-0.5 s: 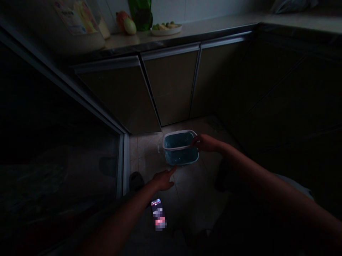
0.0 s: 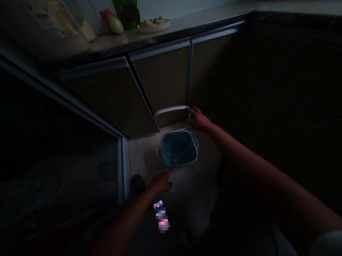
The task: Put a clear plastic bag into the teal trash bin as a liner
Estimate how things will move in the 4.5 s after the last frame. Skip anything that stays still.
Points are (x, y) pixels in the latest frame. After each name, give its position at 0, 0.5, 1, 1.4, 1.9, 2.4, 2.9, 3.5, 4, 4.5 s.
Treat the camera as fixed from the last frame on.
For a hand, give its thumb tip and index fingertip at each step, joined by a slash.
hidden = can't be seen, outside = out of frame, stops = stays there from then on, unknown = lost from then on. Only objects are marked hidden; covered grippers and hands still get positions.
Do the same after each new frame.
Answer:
clear plastic bag: (178, 149) (178, 149) (178, 148) (178, 149) (178, 150) (178, 157) (201, 209) (203, 254) (189, 197) (185, 176)
left hand: (172, 184)/(174, 169) (167, 161)/(168, 162) (157, 154)/(158, 156) (159, 153)/(162, 153) (156, 150)/(159, 150) (145, 149)/(147, 145) (131, 221)/(140, 197) (150, 183)/(157, 167) (164, 160)/(164, 155) (158, 166)/(160, 163)
right hand: (189, 122)/(186, 108) (189, 122)/(187, 111) (196, 139)/(195, 141) (199, 139)/(195, 142) (203, 140)/(196, 141) (213, 129)/(202, 130) (301, 241)/(265, 214) (249, 195)/(241, 188) (216, 158)/(215, 160) (212, 160)/(212, 160)

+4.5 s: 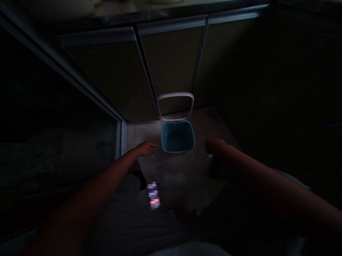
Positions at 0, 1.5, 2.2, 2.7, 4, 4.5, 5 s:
white hinged trash bin rim: (175, 107) (175, 107) (175, 107) (175, 107) (175, 107) (178, 135) (175, 122)
left hand: (155, 151)/(157, 149) (160, 152)/(160, 153) (172, 152)/(163, 156) (123, 129)/(130, 146) (156, 145)/(156, 146) (156, 151)/(153, 154) (157, 152)/(150, 155)
right hand: (208, 151)/(208, 151) (200, 147)/(199, 148) (193, 154)/(197, 157) (300, 131)/(247, 143) (189, 150)/(188, 150) (186, 153)/(186, 156) (185, 120)/(183, 123)

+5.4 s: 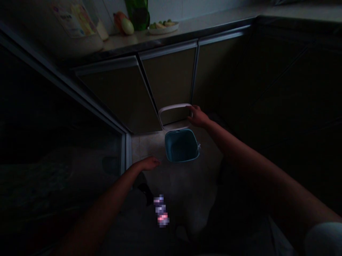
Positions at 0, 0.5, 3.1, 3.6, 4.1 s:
clear plastic bag: (183, 171) (183, 171) (186, 152) (182, 144) (183, 147)
left hand: (162, 165)/(155, 168) (161, 164)/(158, 167) (130, 142)/(136, 139) (139, 166)/(148, 139) (153, 159)/(151, 135)
right hand: (187, 118)/(187, 107) (190, 122)/(191, 119) (235, 125)/(222, 121) (228, 142)/(215, 130) (219, 133)/(223, 137)

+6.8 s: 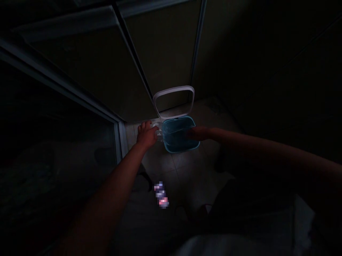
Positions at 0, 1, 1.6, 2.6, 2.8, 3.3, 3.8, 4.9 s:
clear plastic bag: (175, 134) (178, 136) stops
left hand: (156, 134)/(159, 129) (164, 144)/(164, 145) (162, 150)/(164, 150) (163, 153)/(165, 154) (163, 153)/(163, 154) (163, 152)/(164, 153) (163, 142)/(161, 144) (160, 130)/(160, 131)

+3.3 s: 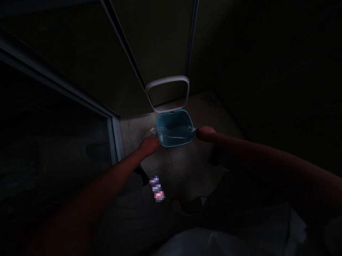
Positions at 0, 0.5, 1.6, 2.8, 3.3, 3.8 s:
left hand: (157, 146)/(159, 147) (157, 136)/(155, 139) (154, 124)/(155, 125) (158, 116)/(156, 117) (159, 121)/(158, 120) (153, 111)/(155, 113)
right hand: (198, 136)/(199, 137) (199, 126)/(198, 123) (196, 126)/(195, 128) (191, 113)/(190, 116) unknown

